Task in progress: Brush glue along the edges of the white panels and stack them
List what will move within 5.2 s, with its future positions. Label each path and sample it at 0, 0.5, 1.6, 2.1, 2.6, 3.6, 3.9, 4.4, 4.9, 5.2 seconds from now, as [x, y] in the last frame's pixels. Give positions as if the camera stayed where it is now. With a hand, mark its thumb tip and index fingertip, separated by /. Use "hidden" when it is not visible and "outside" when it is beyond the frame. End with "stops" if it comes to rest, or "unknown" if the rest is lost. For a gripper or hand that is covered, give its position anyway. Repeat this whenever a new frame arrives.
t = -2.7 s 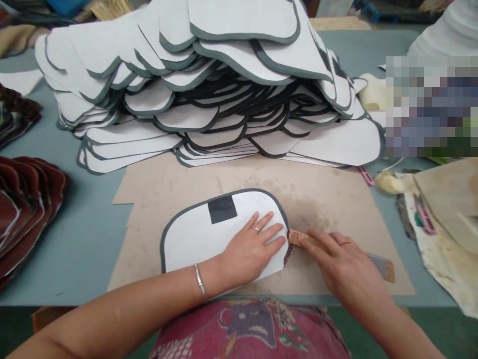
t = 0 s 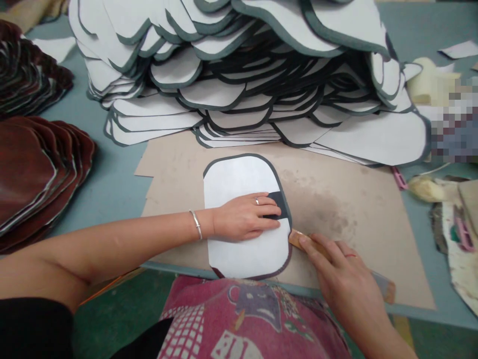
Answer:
white panel with brown leather back: [247, 216] [246, 218] [245, 219] [246, 228] [247, 227] [233, 219] [230, 224] stops
flat wooden-handled tool: [341, 264] [324, 210] [313, 195] [332, 280] [341, 232] [336, 279] [337, 289] [339, 291] [337, 283] [338, 276]
left hand: [266, 229]/[278, 229] [266, 230]/[278, 229] [266, 229]/[277, 231] [284, 227]/[294, 214] [284, 221]/[295, 209] [274, 240]/[290, 233] [268, 255]/[285, 248] [270, 259]/[285, 252] [269, 259]/[283, 251] [269, 258]/[282, 248]
right hand: [322, 262]/[301, 239] [301, 208]/[284, 194] [293, 192]/[278, 182] [312, 266]/[299, 239] [317, 222]/[306, 204] [315, 269]/[303, 239] [317, 280]/[299, 246] [317, 289]/[301, 255] [318, 277]/[301, 246] [320, 269]/[300, 241]

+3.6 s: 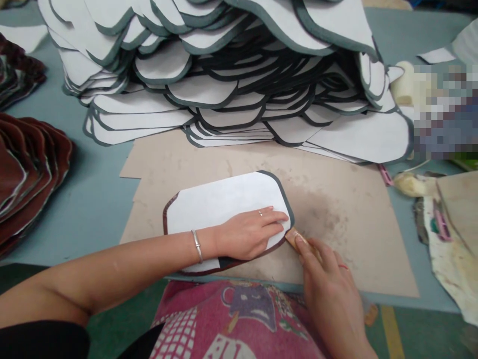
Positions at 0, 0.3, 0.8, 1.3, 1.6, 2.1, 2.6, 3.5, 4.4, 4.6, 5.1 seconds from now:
white panel with brown leather back: [228, 220] [224, 226] [224, 228] [223, 227] [222, 228] [221, 229] [224, 230] [226, 227] [225, 228] [221, 229] [221, 229]
flat wooden-handled tool: [330, 276] [331, 286] [334, 288] [331, 280] [333, 273] [335, 250] [330, 296] [330, 293] [327, 261] [330, 278] [335, 255]
left hand: [269, 240]/[285, 233] [264, 256]/[280, 248] [266, 260]/[280, 252] [264, 260]/[278, 251] [265, 259]/[277, 248] [264, 256]/[276, 248] [269, 254]/[277, 246] [275, 245]/[285, 230] [276, 246]/[284, 228] [269, 256]/[280, 239] [270, 256]/[276, 241]
right hand: [310, 267]/[298, 238] [312, 278]/[294, 245] [313, 287]/[296, 254] [313, 275]/[296, 245] [314, 267]/[295, 241] [314, 245]/[290, 225] [308, 289]/[291, 260] [310, 287]/[294, 255] [307, 257]/[296, 232] [309, 265]/[293, 239] [315, 251]/[293, 231]

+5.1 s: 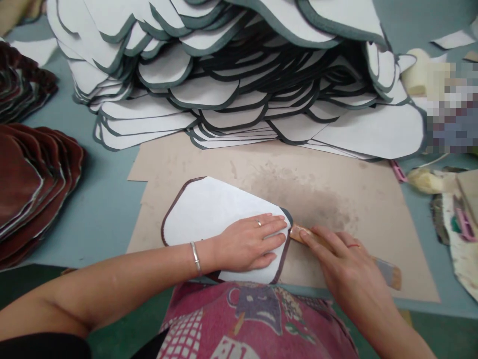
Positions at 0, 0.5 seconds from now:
flat wooden-handled tool: [345, 255] [341, 225]
right hand: [323, 251]/[299, 230] [324, 232]/[296, 220]

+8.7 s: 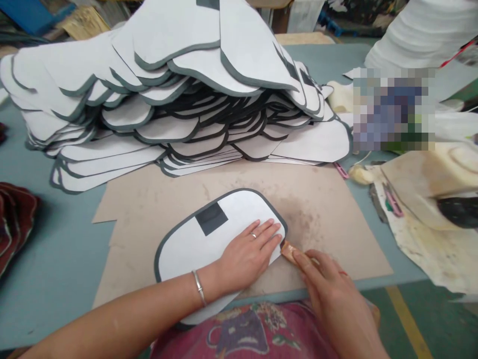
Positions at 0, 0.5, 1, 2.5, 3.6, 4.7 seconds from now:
white panel with black patch: [218, 251] [213, 254] [213, 257] [220, 239] [220, 238] [224, 240]
flat wooden-handled tool: [329, 283] [328, 286] [330, 257] [324, 279] [306, 258] [301, 246]
left hand: [272, 253]/[283, 237] [263, 264]/[275, 248] [263, 258]/[273, 244] [258, 260]/[274, 254] [242, 285]/[250, 289] [242, 250]/[252, 246]
right hand: [309, 273]/[293, 250] [313, 283]/[291, 255] [315, 263]/[290, 245] [307, 272]/[288, 248] [289, 260]/[269, 241] [281, 244]/[265, 230]

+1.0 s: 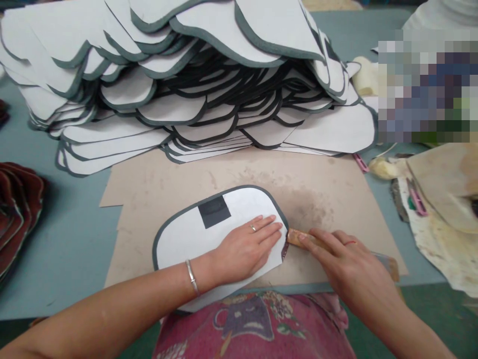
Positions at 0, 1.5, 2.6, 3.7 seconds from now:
white panel with black patch: [219, 244] [226, 227] [226, 227] [230, 229]
flat wooden-handled tool: [343, 253] [336, 275] [317, 253] [312, 241]
left hand: [271, 250]/[282, 236] [265, 252]/[283, 247] [249, 275]/[257, 280] [250, 240]/[260, 238]
right hand: [325, 259]/[300, 238] [316, 267]/[298, 242] [297, 253]/[278, 233] [291, 237]/[274, 222]

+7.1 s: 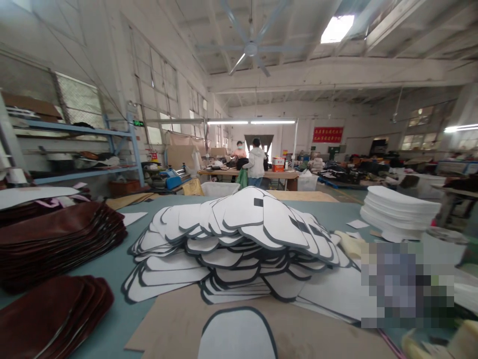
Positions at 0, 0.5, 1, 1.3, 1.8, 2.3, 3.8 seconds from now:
white panel with black patch: [238, 339] [238, 339] outside outside outside outside outside

